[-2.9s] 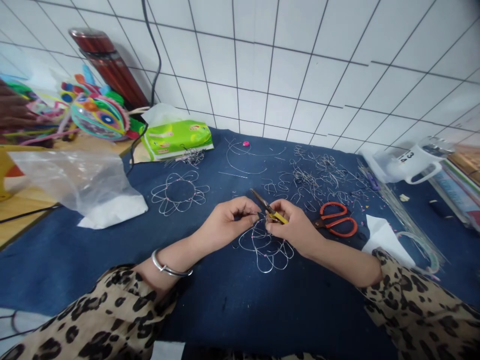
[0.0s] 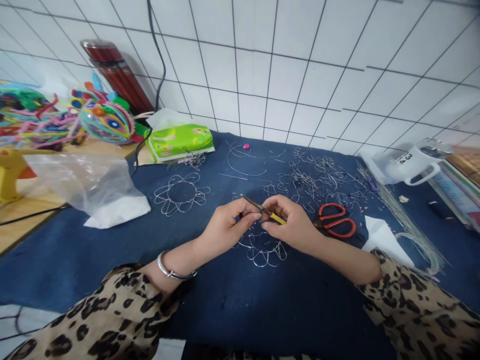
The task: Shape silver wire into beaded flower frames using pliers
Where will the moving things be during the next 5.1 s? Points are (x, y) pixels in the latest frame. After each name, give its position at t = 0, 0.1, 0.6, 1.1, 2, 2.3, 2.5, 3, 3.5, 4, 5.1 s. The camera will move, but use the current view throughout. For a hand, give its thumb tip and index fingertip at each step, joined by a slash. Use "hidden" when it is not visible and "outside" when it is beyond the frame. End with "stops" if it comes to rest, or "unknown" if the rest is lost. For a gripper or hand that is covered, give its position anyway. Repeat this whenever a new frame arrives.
yellow-handled pliers: (266, 211) (267, 211) (271, 209) (284, 200) (280, 214) stops
silver wire flower frame: (263, 241) (263, 241) (263, 239) (259, 231) (258, 229) (257, 230) (258, 230) (259, 230) stops
left hand: (258, 214)/(258, 216) (257, 215)/(258, 216) (254, 212)/(253, 215) (251, 210)/(253, 212) (247, 209)/(251, 210) (248, 211)/(252, 211) (247, 212)/(252, 212) stops
right hand: (265, 226)/(263, 211) (265, 226)/(264, 214) (268, 222)/(269, 213) (281, 211)/(278, 199) (281, 221)/(280, 211) stops

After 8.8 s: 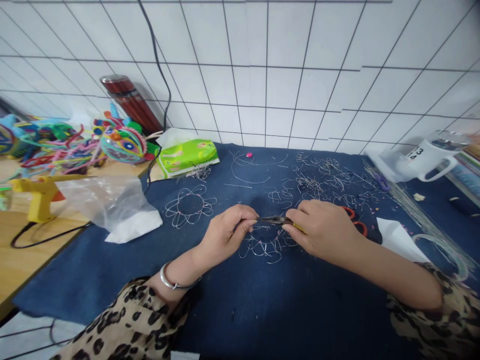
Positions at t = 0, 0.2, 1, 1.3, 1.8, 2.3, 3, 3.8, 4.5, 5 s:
yellow-handled pliers: (285, 221) (284, 221) (285, 220) (285, 220) (286, 215) (286, 213) (279, 219) (294, 199) (300, 222) (314, 244)
silver wire flower frame: (262, 236) (262, 236) (263, 236) (263, 236) (262, 235) (262, 236) (261, 239) (260, 240) (252, 233) (247, 236)
left hand: (250, 221)/(255, 224) (250, 222)/(255, 224) (251, 223)/(257, 225) (251, 222)/(256, 226) (249, 218)/(253, 221) (250, 219)/(253, 219) (253, 217)/(251, 222) (253, 216)/(252, 219) (244, 208)/(240, 210) (243, 209)/(239, 211)
right hand: (287, 225)/(291, 220) (288, 225)/(290, 220) (288, 225)/(290, 219) (288, 226)/(291, 220) (288, 222)/(289, 215) (283, 224)/(283, 214) (278, 231)/(276, 222) (291, 207)/(290, 203) (305, 230)/(300, 223) (321, 248)/(318, 241)

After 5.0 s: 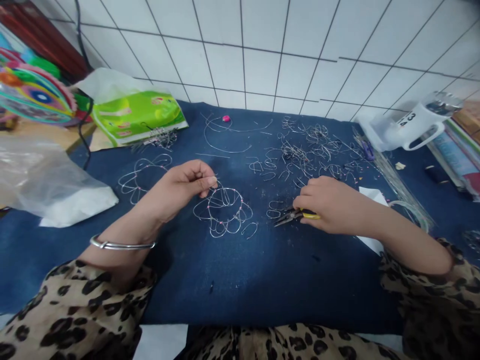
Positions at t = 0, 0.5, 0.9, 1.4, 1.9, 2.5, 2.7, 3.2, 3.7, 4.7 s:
yellow-handled pliers: (297, 215) (296, 208) (302, 209) (295, 213) (239, 224) (281, 229) (294, 228) (290, 205) (264, 186) (261, 189)
silver wire flower frame: (223, 210) (222, 200) (221, 194) (219, 190) (212, 182) (220, 198) (227, 206) (233, 212) (239, 213) (237, 213)
left hand: (216, 180)/(213, 182) (209, 171)/(205, 172) (201, 164)/(196, 166) (199, 162)/(195, 165) (189, 157)/(184, 160) (204, 168)/(202, 172) (216, 176)/(214, 179) (225, 181)/(223, 184) (226, 185)/(227, 188) (234, 196)/(236, 187)
right hand: (303, 218)/(302, 211) (305, 210)/(306, 205) (310, 213)/(309, 207) (302, 217)/(301, 210) (251, 220)/(251, 219) (287, 230)/(284, 225) (298, 233)/(294, 227) (290, 212)/(287, 209) (263, 194)/(263, 194) (259, 198)/(259, 200)

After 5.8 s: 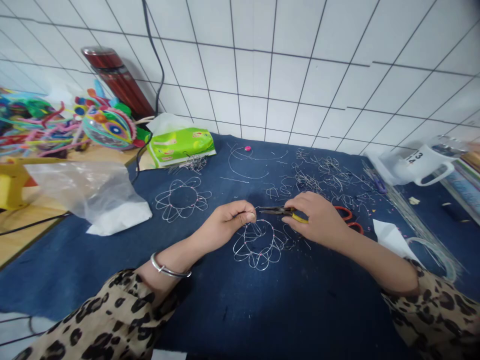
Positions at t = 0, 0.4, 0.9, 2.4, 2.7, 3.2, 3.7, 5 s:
yellow-handled pliers: (286, 212) (286, 212) (282, 214) (289, 210) (288, 211) (287, 213) (280, 219) (274, 224)
left hand: (255, 213)/(255, 221) (255, 215)/(254, 222) (255, 215)/(253, 221) (250, 219)/(253, 222) (248, 220)/(255, 221) (251, 221)/(258, 224) (254, 224)/(258, 226) (266, 234)/(267, 230)
right hand: (286, 218)/(285, 210) (287, 217)/(286, 209) (281, 222)/(282, 216) (290, 216)/(291, 209) (289, 217)/(291, 210) (287, 220)/(288, 213) (277, 226)/(279, 224) (274, 232)/(272, 232)

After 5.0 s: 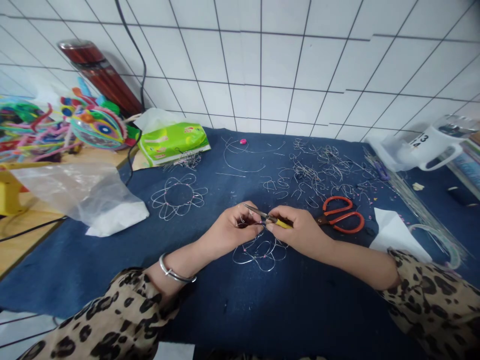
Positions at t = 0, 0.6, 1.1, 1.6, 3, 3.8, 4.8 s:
yellow-handled pliers: (270, 218) (271, 218) (270, 219) (273, 217) (284, 208) (280, 222) (278, 225)
silver wire flower frame: (259, 245) (259, 244) (259, 245) (260, 244) (253, 244) (253, 255) (253, 260)
left hand: (263, 228)/(263, 224) (262, 226)/(258, 225) (259, 227)/(256, 227) (262, 224)/(261, 225) (253, 222)/(248, 223) (255, 230)/(252, 230) (257, 236)/(255, 235)
right hand: (270, 226)/(268, 226) (271, 226)/(270, 225) (270, 227)/(270, 228) (272, 224)/(272, 224) (284, 215)/(282, 215) (282, 233)/(279, 232) (279, 237)/(276, 234)

